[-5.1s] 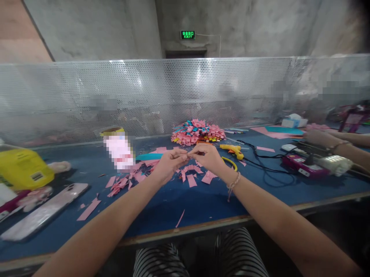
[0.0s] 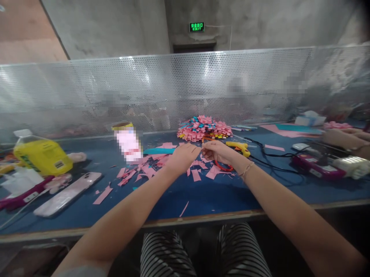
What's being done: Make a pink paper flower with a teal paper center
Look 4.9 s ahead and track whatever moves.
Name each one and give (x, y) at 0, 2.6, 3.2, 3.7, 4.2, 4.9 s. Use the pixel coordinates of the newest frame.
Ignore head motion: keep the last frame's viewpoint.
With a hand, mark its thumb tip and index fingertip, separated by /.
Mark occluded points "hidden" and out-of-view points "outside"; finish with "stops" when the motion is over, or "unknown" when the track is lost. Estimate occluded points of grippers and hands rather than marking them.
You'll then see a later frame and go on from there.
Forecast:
yellow hot glue gun: (239, 147) (236, 145) (237, 135) (214, 138) (204, 138) (210, 133)
left hand: (196, 154)/(199, 153) (191, 152)/(190, 149) (191, 153)/(191, 151) (191, 159)/(190, 159) (200, 161)/(191, 156) (192, 155)/(191, 153)
right hand: (200, 147)/(203, 151) (232, 150)/(239, 151) (235, 141)/(239, 137) (209, 153)/(211, 142) (198, 159)/(200, 145) (203, 152)/(209, 142)

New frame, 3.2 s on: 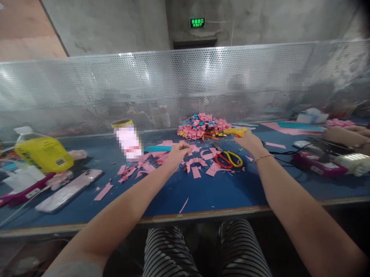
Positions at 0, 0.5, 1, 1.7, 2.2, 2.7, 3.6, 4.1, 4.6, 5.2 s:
yellow hot glue gun: (238, 132) (214, 135) (204, 135) (210, 130) (210, 131) (209, 131) (209, 131) (208, 131) (208, 134) (203, 149)
curved pink paper strip: (191, 148) (192, 151) (195, 150) (191, 149) (185, 142) (187, 142) (190, 144) (196, 148) (186, 154) (187, 158)
left hand: (191, 150)/(191, 149) (191, 157)/(190, 157) (200, 158)/(191, 153) (192, 153)/(191, 151) (190, 143)/(183, 142) (193, 145)/(185, 143) (191, 147)/(189, 145) (199, 151)/(196, 149) (183, 151)/(181, 152) (179, 158)/(179, 157)
right hand: (235, 139)/(240, 135) (209, 151)/(211, 140) (198, 156)/(200, 142) (203, 149)/(209, 139) (202, 149)/(208, 140) (202, 150)/(205, 139) (202, 149)/(207, 138) (200, 149)/(207, 140) (206, 142)/(210, 138) (211, 157)/(208, 147)

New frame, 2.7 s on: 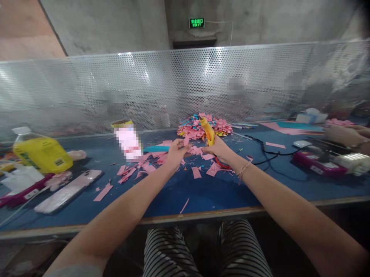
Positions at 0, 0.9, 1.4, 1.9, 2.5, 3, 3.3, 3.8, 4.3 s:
yellow hot glue gun: (209, 131) (210, 131) (208, 131) (208, 134) (203, 149) stops
curved pink paper strip: (187, 142) (190, 144) (196, 148) (186, 154) (187, 158) stops
left hand: (193, 145)/(185, 143) (191, 147)/(189, 145) (199, 151)/(196, 149) (183, 151)/(181, 152) (179, 158)/(179, 157) (180, 158)/(180, 158) (180, 156)/(180, 158) (178, 159)/(178, 157) (178, 158)/(176, 156)
right hand: (202, 150)/(206, 139) (202, 149)/(207, 138) (200, 149)/(207, 140) (206, 142)/(210, 138) (211, 157)/(208, 147) stops

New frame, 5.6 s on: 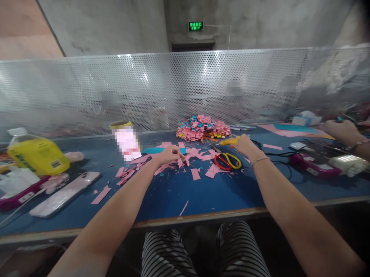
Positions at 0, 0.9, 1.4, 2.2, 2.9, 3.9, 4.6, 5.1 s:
yellow hot glue gun: (232, 142) (238, 146) stops
curved pink paper strip: (184, 158) (190, 153) (184, 148) (189, 148) (189, 146) (190, 147) (170, 131) (150, 127)
left hand: (178, 158)/(176, 156) (190, 156)/(188, 159) (185, 148)/(184, 148) (188, 148)/(186, 145) (189, 147)/(188, 146) (190, 147)/(190, 145) (173, 137)/(169, 137) (155, 133)/(154, 135)
right hand: (227, 145)/(230, 142) (206, 146)/(206, 146) (204, 147)/(204, 146) (199, 153)/(200, 150) (204, 151)/(209, 151) (198, 152)/(197, 154) (212, 151)/(211, 152) (221, 150)/(219, 152)

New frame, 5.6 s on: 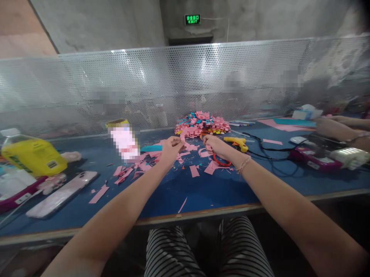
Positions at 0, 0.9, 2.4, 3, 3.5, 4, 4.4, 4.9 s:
curved pink paper strip: (184, 138) (188, 144) (190, 145) (190, 145) (190, 144) (190, 144) (190, 144) (186, 138)

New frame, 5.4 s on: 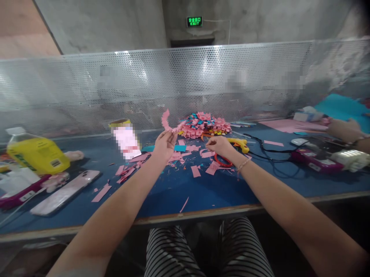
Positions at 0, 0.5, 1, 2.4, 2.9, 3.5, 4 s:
curved pink paper strip: (168, 125) (166, 126) (176, 133) (192, 144) stops
left hand: (172, 132)/(168, 131) (170, 134)/(165, 135) (178, 138)/(174, 138) (192, 142)/(187, 143) (194, 145)/(188, 144) stops
right hand: (206, 148)/(207, 149) (208, 178)/(201, 179) (202, 151)/(199, 146) (198, 145)/(201, 145) stops

